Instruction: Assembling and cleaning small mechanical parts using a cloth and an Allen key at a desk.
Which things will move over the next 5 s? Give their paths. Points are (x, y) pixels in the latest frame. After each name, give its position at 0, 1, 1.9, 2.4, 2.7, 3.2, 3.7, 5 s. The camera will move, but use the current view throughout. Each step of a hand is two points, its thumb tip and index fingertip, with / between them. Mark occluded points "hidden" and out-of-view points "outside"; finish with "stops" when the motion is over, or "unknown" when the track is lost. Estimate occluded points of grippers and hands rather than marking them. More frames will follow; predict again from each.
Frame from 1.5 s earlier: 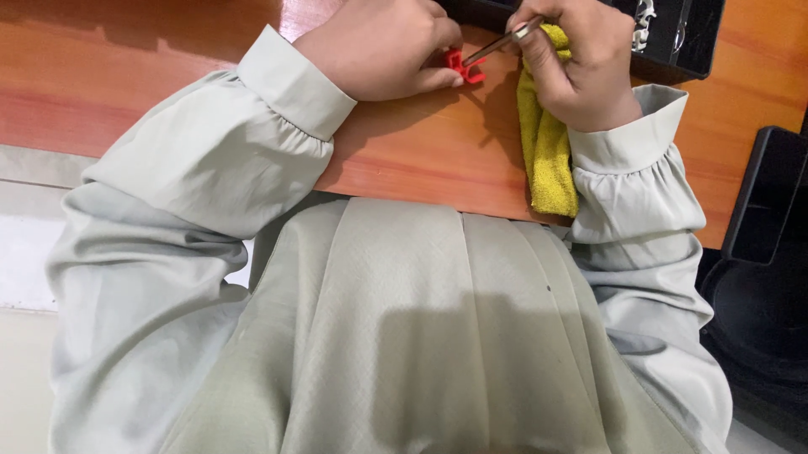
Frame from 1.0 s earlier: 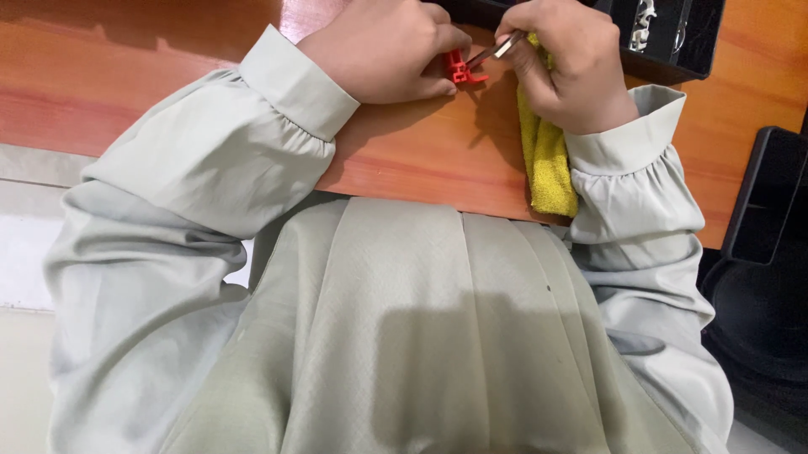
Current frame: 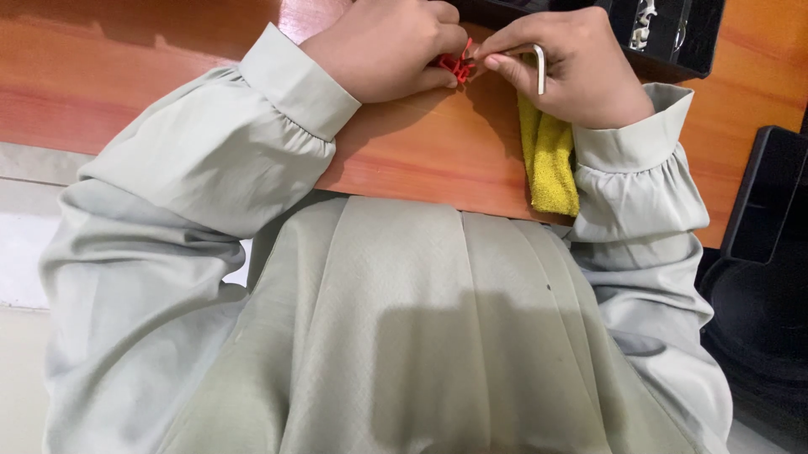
red plastic clip: (458, 64) (459, 68) (483, 49) (483, 59) (478, 53) (474, 48) (472, 48) (496, 50)
metal Allen key: (523, 50) (512, 51) (483, 49) (486, 25) (487, 27) (496, 80) (495, 77) (500, 74)
left hand: (452, 85)/(453, 58) (457, 89)/(444, 59) (463, 75)/(453, 43) (463, 80)/(458, 44) (465, 84)/(481, 19) (453, 70)/(449, 41) (452, 71)/(445, 45) (477, 81)/(444, 70)
right hand: (494, 59)/(488, 53) (478, 62)/(490, 56) (476, 82)/outside (475, 90)/(490, 42) (474, 93)/(482, 39) (508, 119)/(482, 19) (488, 142)/(469, 15) (499, 92)/(491, 31)

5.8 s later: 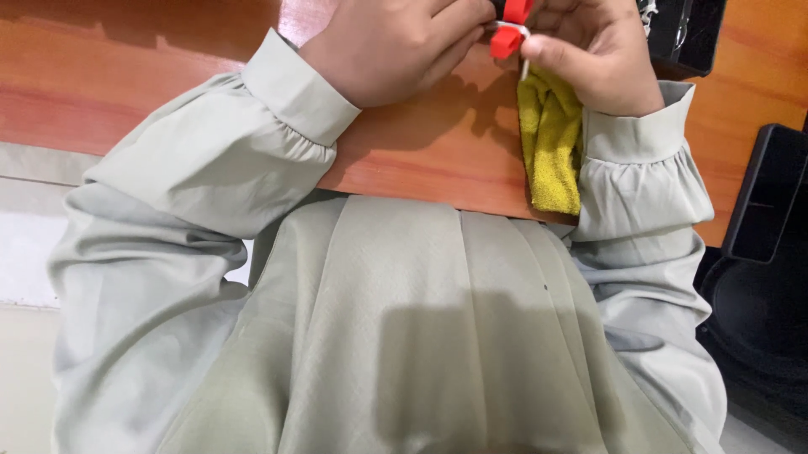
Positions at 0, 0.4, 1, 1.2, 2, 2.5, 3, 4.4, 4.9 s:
red plastic clip: (510, 28) (501, 50) (508, 81) (509, 88) (521, 68) (522, 39) (517, 14) (457, 83) (448, 90)
metal Allen key: (515, 29) (483, 50) (497, 85) (499, 88) (497, 72) (497, 35) (495, 20) (459, 67) (446, 87)
left hand: (468, 35)/(474, 23) (463, 60)/(464, 40) (477, 95)/(459, 77) (472, 94)/(462, 78) (469, 74)/(470, 55) (469, 37)/(454, 40) (463, 26)/(460, 15) (450, 82)/(466, 58) (429, 107)/(439, 70)
right hand: (520, 56)/(525, 22) (486, 79)/(517, 18) (470, 111)/(528, 54) (466, 98)/(530, 55) (497, 98)/(530, 50) (557, 59)/(550, 10) (565, 26)/(563, 2) (469, 105)/(464, 75) (464, 114)/(460, 84)

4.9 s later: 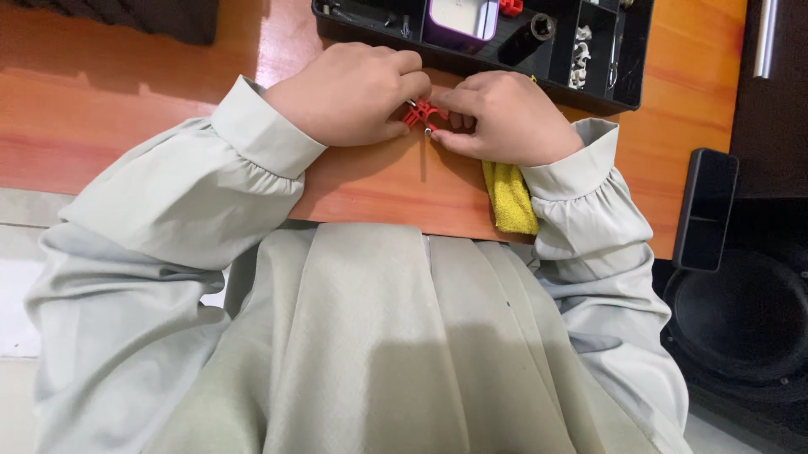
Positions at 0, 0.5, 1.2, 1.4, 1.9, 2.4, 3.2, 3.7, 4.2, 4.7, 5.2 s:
metal Allen key: (418, 110) (435, 104) (433, 96) (429, 101) (427, 103) (431, 105) (437, 106) (439, 109) (442, 109) (452, 94) (450, 98)
yellow cloth: (509, 192) (509, 192) (509, 192) (509, 192) (511, 178) (511, 164) (506, 173) (500, 172) stops
left hand: (403, 129)/(411, 94) (415, 123)/(413, 84) (407, 107)/(400, 87) (409, 109)/(398, 87) (409, 109)/(398, 90) (408, 104)/(400, 91) (411, 113)/(398, 92) (413, 128)/(396, 99) stops
right hand: (436, 134)/(431, 106) (426, 124)/(449, 106) (436, 139)/(450, 121) (467, 97)/(478, 91) (486, 113)/(488, 108) (502, 91)/(498, 79) (474, 104)/(466, 95) (444, 120)/(451, 99) (441, 115)/(439, 95) (439, 112)/(446, 94) (442, 115)/(446, 97)

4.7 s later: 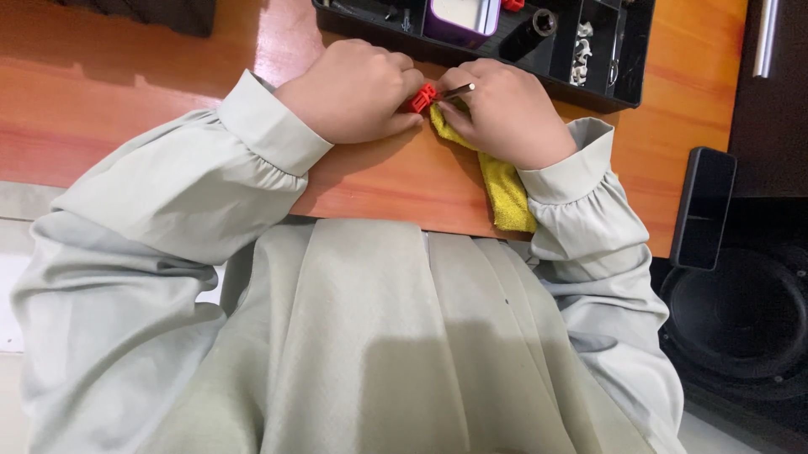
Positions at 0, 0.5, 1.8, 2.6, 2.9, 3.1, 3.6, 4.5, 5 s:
red plastic clip: (424, 98) (422, 99) (419, 100) (429, 86) (443, 84) (443, 93) (443, 94) (448, 93) (464, 89)
metal Allen key: (454, 91) (452, 95) (443, 81) (420, 67) (423, 68) (419, 73) (405, 75) (404, 69) (418, 59)
left hand: (416, 121)/(401, 94) (414, 117)/(398, 95) (413, 127)/(404, 82) (427, 117)/(413, 66) (437, 112)/(431, 65) (439, 122)/(431, 76) (437, 89)/(409, 81) (438, 82)/(413, 79) (448, 73)/(422, 74)
right hand: (441, 109)/(448, 91) (443, 112)/(449, 93) (449, 112)/(446, 94) (451, 94)/(455, 79) (448, 100)/(460, 60) (442, 112)/(462, 83) (446, 101)/(478, 99) (443, 105)/(472, 70) (450, 116)/(465, 74)

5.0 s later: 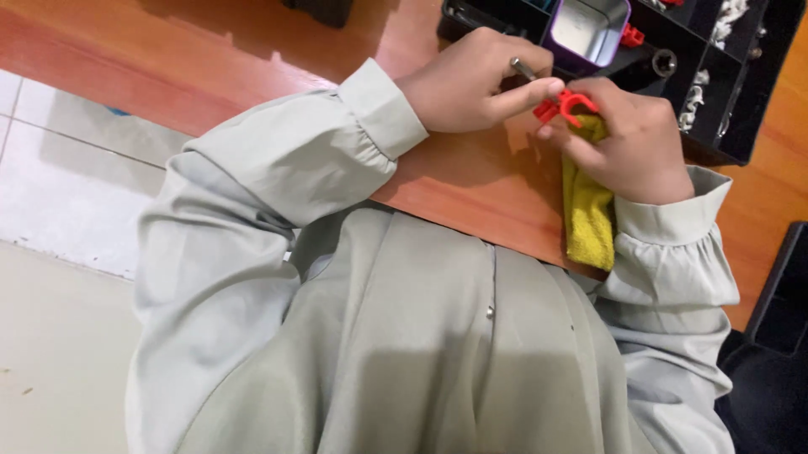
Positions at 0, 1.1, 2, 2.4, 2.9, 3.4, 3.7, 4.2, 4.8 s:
red plastic clip: (566, 107) (582, 92) (553, 43) (544, 46) (544, 42) (537, 33) hidden hidden hidden
metal Allen key: (526, 73) (555, 58) (579, 68) (576, 65) (578, 65) (587, 64) (589, 61) (564, 61) (590, 59)
yellow cloth: (587, 197) (582, 192) (580, 181) (581, 182) (579, 182) (579, 183) (581, 185) (582, 189) (581, 182)
left hand: (555, 90)/(526, 88) (556, 128)/(578, 86) (540, 77)/(534, 49) (535, 83)/(529, 52) (536, 73)/(517, 58) (537, 50)/(538, 41) (533, 39)/(518, 49) (521, 18)/(508, 43) (533, 40)/(514, 51)
right hand: (544, 132)/(570, 93) (572, 113)/(578, 98) (584, 101)/(590, 103) (595, 98)/(588, 96) (591, 101)/(595, 105) (595, 95)/(598, 101) (610, 103)/(601, 99) (581, 98)/(591, 85) (604, 90)/(600, 93)

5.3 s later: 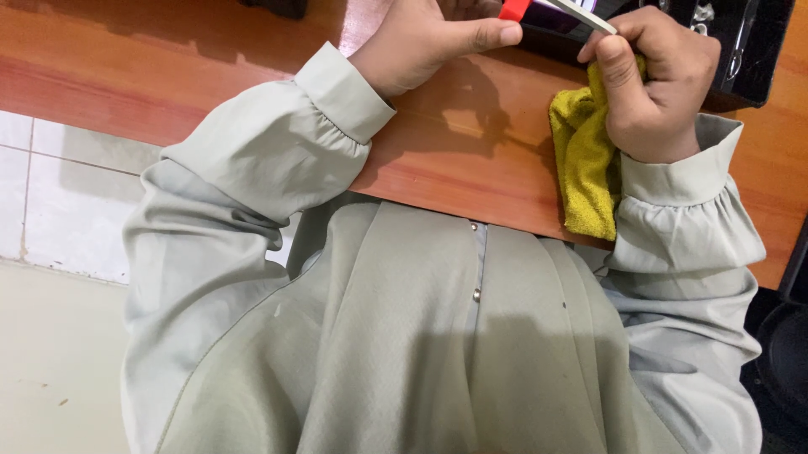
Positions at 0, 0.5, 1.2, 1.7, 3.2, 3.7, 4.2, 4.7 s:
red plastic clip: (514, 9) (519, 12) (524, 15) (524, 15) (511, 14) (515, 20) (523, 24) hidden
metal Allen key: (585, 15) (579, 14) (575, 23) (576, 22) (558, 27) (564, 27) (562, 41) (568, 37)
left hand: (511, 38)/(508, 15) (513, 43)/(504, 25) (513, 48)/(503, 25) (514, 49)/(498, 34) (506, 36)/(492, 29) (511, 49)/(493, 33) (509, 58)/(504, 32) (487, 10)/(496, 10)
right hand: (611, 40)/(594, 56) (618, 29)/(596, 72) (604, 25)/(586, 82) (604, 18)/(599, 79) (584, 60)/(585, 61) (587, 41)/(580, 59) (585, 46)/(573, 85) (548, 71)/(580, 17)

